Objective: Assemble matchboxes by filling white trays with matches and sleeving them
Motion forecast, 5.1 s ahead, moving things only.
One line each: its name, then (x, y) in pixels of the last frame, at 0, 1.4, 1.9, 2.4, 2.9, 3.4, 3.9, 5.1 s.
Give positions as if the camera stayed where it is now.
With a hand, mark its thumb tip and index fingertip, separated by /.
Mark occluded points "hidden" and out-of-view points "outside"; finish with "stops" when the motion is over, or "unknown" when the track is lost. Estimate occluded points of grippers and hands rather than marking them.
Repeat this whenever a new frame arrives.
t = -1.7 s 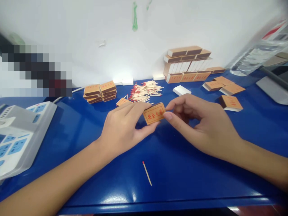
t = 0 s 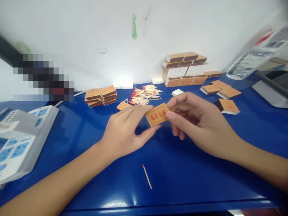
orange matchbox: (157, 115) (155, 113) (157, 116) (158, 112) (160, 113) (160, 111) (160, 115) (167, 122)
left hand: (158, 125)/(155, 111) (154, 122)/(154, 106) (155, 124)/(155, 108) (155, 123)/(153, 106) (157, 126)/(153, 107) (147, 120)/(155, 108) (158, 128)/(153, 108) (160, 131)/(169, 110)
right hand: (163, 118)/(170, 111) (163, 116)/(168, 110) (158, 126)/(163, 127) (165, 113)/(171, 109) (164, 113)/(171, 106) (165, 117)/(169, 111) (170, 117)/(174, 116) (157, 134)/(159, 86)

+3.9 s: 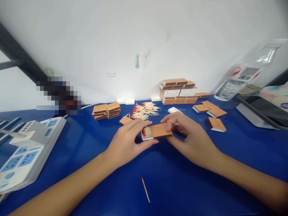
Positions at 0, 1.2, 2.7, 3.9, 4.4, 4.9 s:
orange matchbox: (158, 131) (157, 135) (98, 106) stops
orange matchbox: (126, 121) (126, 121) (131, 127) hidden hidden hidden
red-tipped match: (146, 190) (146, 190) (146, 190) (146, 190) (145, 186) (151, 146)
left hand: (157, 142)/(153, 123) (158, 145)/(165, 127) (134, 131)/(135, 123) (147, 101)/(147, 97) (136, 95)/(135, 91) (136, 103)/(135, 98)
right hand: (167, 132)/(170, 132) (156, 147)/(157, 108) (164, 126)/(157, 117) (154, 173)/(145, 172) (144, 188)/(149, 181) (152, 145)/(156, 150)

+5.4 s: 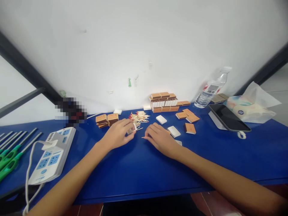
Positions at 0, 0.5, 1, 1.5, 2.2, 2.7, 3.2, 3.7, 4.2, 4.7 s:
red-tipped match: (144, 138) (142, 123) (141, 129) (145, 131) (143, 131) (142, 132) (143, 132) (144, 132) (144, 131) (140, 134)
white matchbox tray: (133, 127) (137, 142) (136, 141) (133, 139) (136, 135) (140, 141) (137, 138) (139, 138) (141, 129) (144, 128)
left hand: (135, 132)/(135, 132) (141, 146)/(142, 136) (142, 145)/(141, 135) (137, 136)/(139, 138) (138, 137)/(143, 130) (135, 138)/(140, 133) (134, 136)/(131, 141) (141, 142)/(141, 134) (136, 136)/(137, 134) (139, 140)/(142, 134)
right hand: (144, 137)/(146, 139) (144, 123)/(146, 125) (148, 128)/(143, 129) (147, 129)/(147, 130) (146, 131)/(144, 133) (146, 132)/(144, 133) (147, 132)/(146, 133) (148, 130)/(147, 133) (148, 130)/(146, 131) (144, 133)/(142, 134)

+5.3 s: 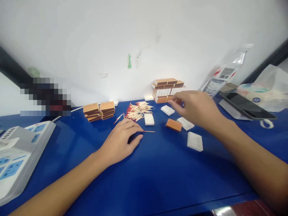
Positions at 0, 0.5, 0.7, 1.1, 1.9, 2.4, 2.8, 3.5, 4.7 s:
white matchbox tray: (149, 119) (148, 120) (149, 119) (150, 123) (140, 130) (147, 133) (145, 134) (148, 126) (147, 129)
left hand: (142, 137)/(145, 134) (139, 131)/(142, 132) (139, 132)/(142, 132) (141, 133)/(143, 126) (136, 130)/(134, 138) (142, 135)/(142, 139) (148, 140)/(147, 139) (138, 128)/(139, 124) (145, 137)/(145, 119)
right hand: (171, 103)/(173, 107) (151, 121)/(150, 119) (148, 126)/(144, 116) (147, 132)/(146, 117) (145, 140)/(142, 124) (144, 146)/(139, 123) (145, 144)/(139, 124) (150, 130)/(154, 126) (145, 145)/(157, 135)

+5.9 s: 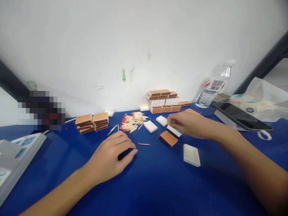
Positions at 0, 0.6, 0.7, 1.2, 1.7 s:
white matchbox tray: (174, 130) (163, 123) (163, 123) (161, 132) (157, 137)
left hand: (135, 151)/(137, 151) (135, 150)/(138, 149) (129, 141)/(131, 139) (109, 121)/(103, 112) (117, 131)/(119, 131)
right hand: (172, 126)/(173, 129) (164, 123)/(161, 127) (165, 120)/(168, 125) (160, 126)/(165, 133) (156, 132)/(153, 138)

